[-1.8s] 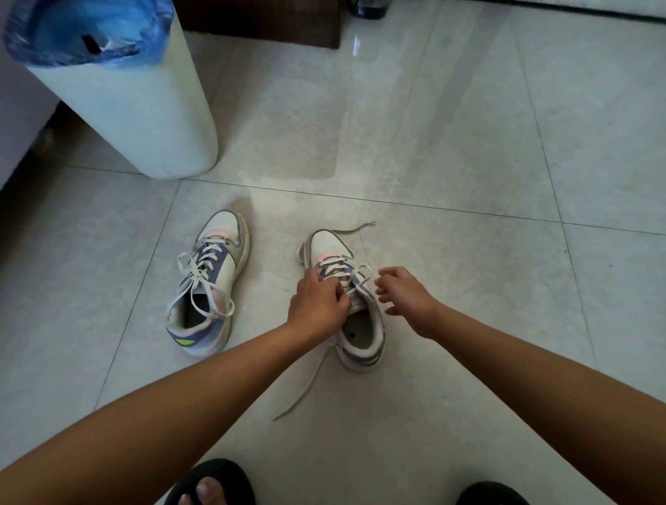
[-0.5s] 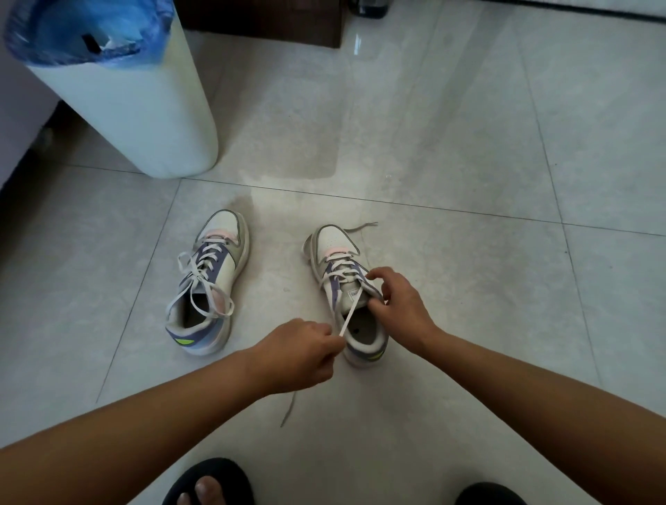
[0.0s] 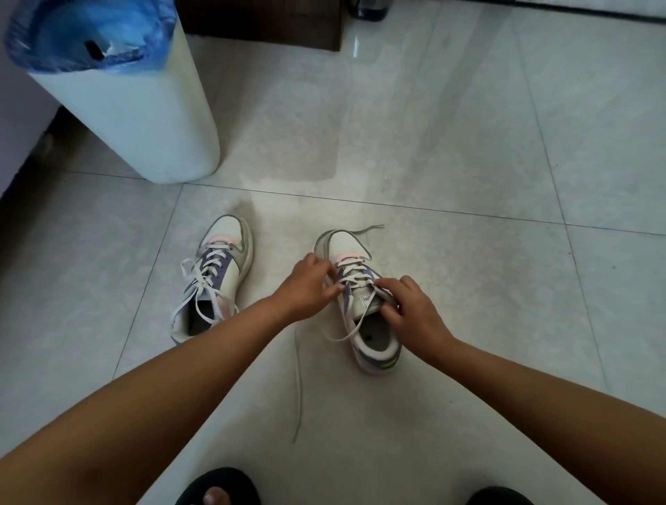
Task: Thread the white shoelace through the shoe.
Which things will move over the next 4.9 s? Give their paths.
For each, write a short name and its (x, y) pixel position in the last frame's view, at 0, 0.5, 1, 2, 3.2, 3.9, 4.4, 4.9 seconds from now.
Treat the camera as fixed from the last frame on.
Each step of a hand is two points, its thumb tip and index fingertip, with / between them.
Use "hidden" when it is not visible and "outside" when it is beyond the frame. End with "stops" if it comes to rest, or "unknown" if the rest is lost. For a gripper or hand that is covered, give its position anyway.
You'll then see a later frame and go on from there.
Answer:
white and purple sneaker: (360, 301) (390, 292) (409, 288) (400, 284) (401, 286) (402, 289) (404, 288) (402, 282)
white shoelace: (361, 288) (382, 274) (379, 250) (386, 260) (387, 265) (384, 268) (390, 266) (402, 280)
left hand: (341, 281)/(333, 277) (356, 274)/(351, 288) (256, 176)/(263, 184) (376, 262)/(377, 260) (389, 272)/(387, 275) (388, 287)/(391, 276) (404, 298)/(384, 284) (392, 284)/(378, 287)
right hand: (385, 301)/(374, 281) (417, 288)/(406, 270) (431, 286)/(424, 269) (403, 280)/(401, 275) (401, 275)/(397, 271) (403, 278)/(395, 274) (406, 282)/(403, 278) (464, 355)/(453, 340)

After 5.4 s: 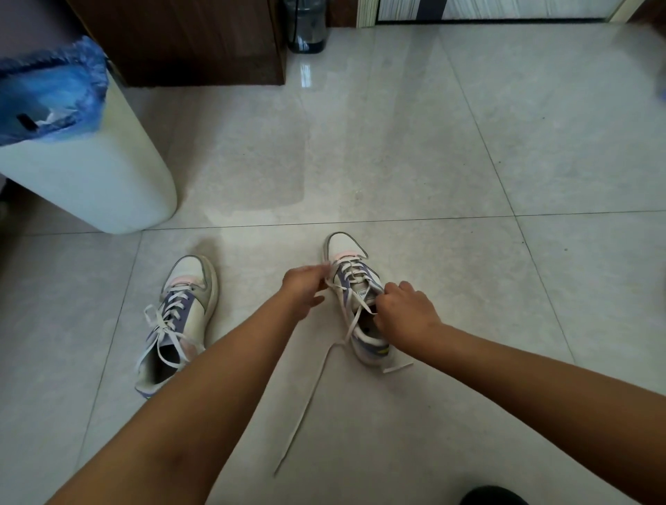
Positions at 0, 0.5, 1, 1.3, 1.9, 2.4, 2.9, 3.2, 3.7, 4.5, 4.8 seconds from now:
white shoelace: (355, 289) (354, 291) (351, 291) (350, 299) (349, 305) (348, 299) (351, 287) (349, 289) (335, 288) (317, 278) (322, 287)
left hand: (329, 262)/(330, 270) (330, 278)/(323, 284) (313, 271)/(318, 277) (353, 315)/(344, 316) (346, 309)/(336, 324) (307, 307)/(301, 311) (269, 305)/(266, 311) (312, 314)/(297, 314) (346, 284)/(334, 301) (132, 223)/(137, 219) (234, 256)/(241, 253)
right hand: (375, 308)/(379, 299) (379, 312)/(380, 317) (379, 308)/(382, 318) (369, 356)/(382, 365) (361, 386)/(366, 401) (388, 331)/(384, 344) (477, 285)/(481, 288) (410, 299)/(406, 275) (354, 301)/(354, 295) (343, 283)/(347, 284) (350, 293)/(350, 287)

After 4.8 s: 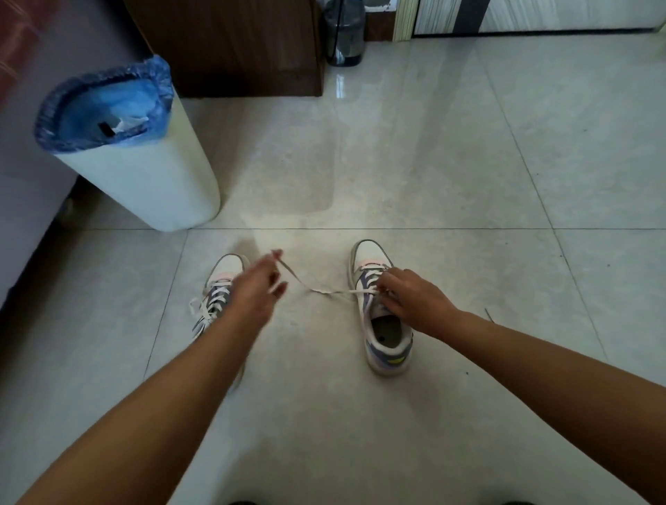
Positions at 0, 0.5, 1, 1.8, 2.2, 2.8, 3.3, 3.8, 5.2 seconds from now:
white and purple sneaker: (380, 306) (380, 306) (377, 306) (379, 307) (380, 305) (379, 304) (379, 306) (381, 306) (340, 301)
white shoelace: (356, 291) (364, 290) (364, 286) (364, 291) (380, 307) (380, 296) (379, 302) (385, 294) (362, 289)
left hand: (274, 256)/(281, 254) (354, 296)/(358, 298) (349, 300)/(353, 305) (372, 314)/(373, 308) (368, 314)/(364, 324) (367, 308)/(353, 300) (369, 312)/(364, 299) (372, 311)/(361, 289) (336, 306)/(324, 312)
right hand: (383, 298)/(383, 292) (376, 316)/(380, 309) (374, 311)/(377, 302) (376, 304)/(373, 303) (455, 380)/(428, 364) (379, 315)/(387, 307) (383, 304)/(389, 304) (404, 287)/(407, 283) (520, 294)/(521, 303)

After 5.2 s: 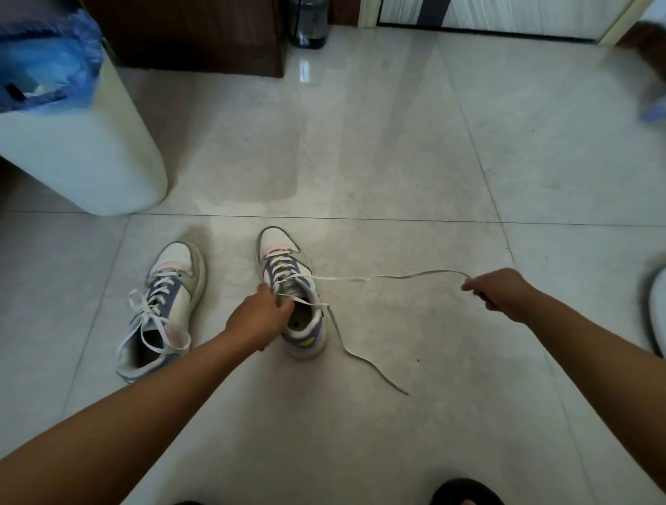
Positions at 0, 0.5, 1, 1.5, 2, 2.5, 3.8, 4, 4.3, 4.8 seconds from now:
white shoelace: (316, 279) (304, 279) (301, 277) (301, 280) (286, 289) (292, 296) (295, 281) stops
left hand: (287, 296)/(274, 303) (289, 283)/(288, 282) (295, 281)/(293, 279) (295, 284)/(293, 282) (268, 311)/(268, 312) (211, 437)/(209, 424) (287, 295)/(280, 292) (286, 296)/(280, 294) stops
right hand: (465, 283)/(465, 292) (320, 270)/(328, 265) (304, 275)/(311, 269) (302, 290)/(303, 281) (303, 299)/(323, 281) (299, 298)/(308, 278) (303, 274)/(303, 273) (306, 275)/(306, 271) (307, 267)/(296, 261) (303, 274)/(305, 275)

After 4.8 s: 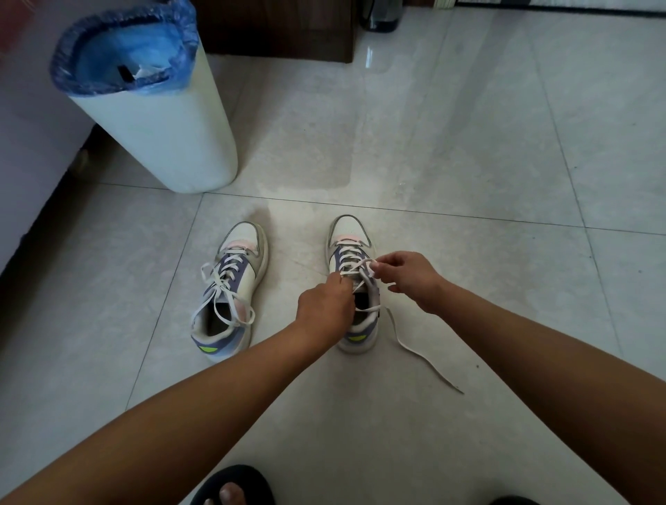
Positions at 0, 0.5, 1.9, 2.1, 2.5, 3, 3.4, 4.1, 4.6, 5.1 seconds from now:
white and purple sneaker: (354, 283) (353, 284) (354, 284) (351, 287) (362, 304) (361, 303) (363, 303) (366, 309) (366, 311) (373, 311)
white shoelace: (360, 271) (359, 271) (356, 290) (355, 294) (362, 306) (360, 301) (363, 298) (366, 299) (365, 299) (372, 301)
left hand: (351, 289)/(345, 282) (352, 288)/(344, 285) (331, 328)/(316, 336) (334, 338)/(322, 344) (340, 286)/(327, 296) (353, 262)/(351, 254) (356, 262)/(353, 262) (363, 277)/(349, 287) (358, 279)/(358, 290) (366, 272)/(360, 284)
right hand: (370, 264)/(371, 265) (380, 257)/(371, 268) (371, 286)/(378, 273) (369, 287)/(373, 277) (385, 281)/(386, 284) (366, 273)/(369, 270) (377, 270)/(373, 266) (367, 278)/(378, 293) (368, 281)/(371, 294) (373, 280)/(378, 286)

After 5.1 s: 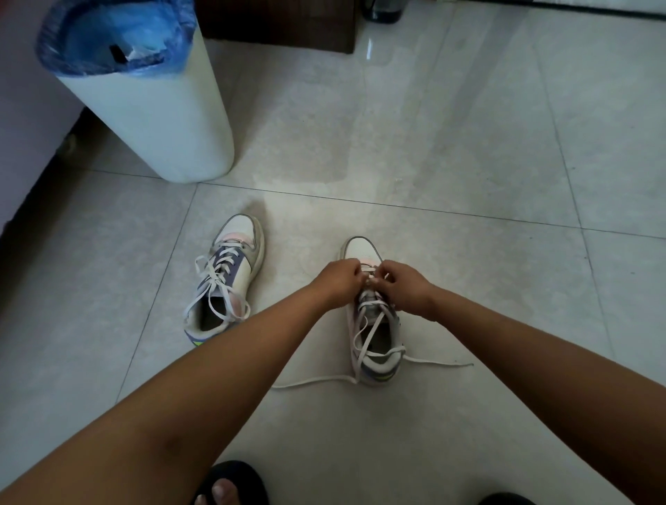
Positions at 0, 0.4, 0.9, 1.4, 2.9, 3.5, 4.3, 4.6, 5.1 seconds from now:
white shoelace: (370, 298) (372, 295) (374, 296) (376, 295) (373, 304) (370, 308) (374, 308) (372, 308) (375, 314)
left hand: (365, 269)/(358, 281) (361, 268)/(351, 277) (366, 279)/(365, 294) (370, 275)/(366, 288) (368, 293)/(351, 301) (358, 300)/(358, 313) (349, 295)/(354, 306) (358, 310)/(333, 308) (368, 347)/(366, 358)
right hand: (372, 276)/(377, 283) (370, 277)/(385, 292) (382, 286)/(382, 294) (378, 283)/(384, 291) (379, 295)/(376, 298) (378, 298)/(381, 305) (390, 294)/(394, 304) (392, 301)/(400, 297) (372, 332)/(383, 358)

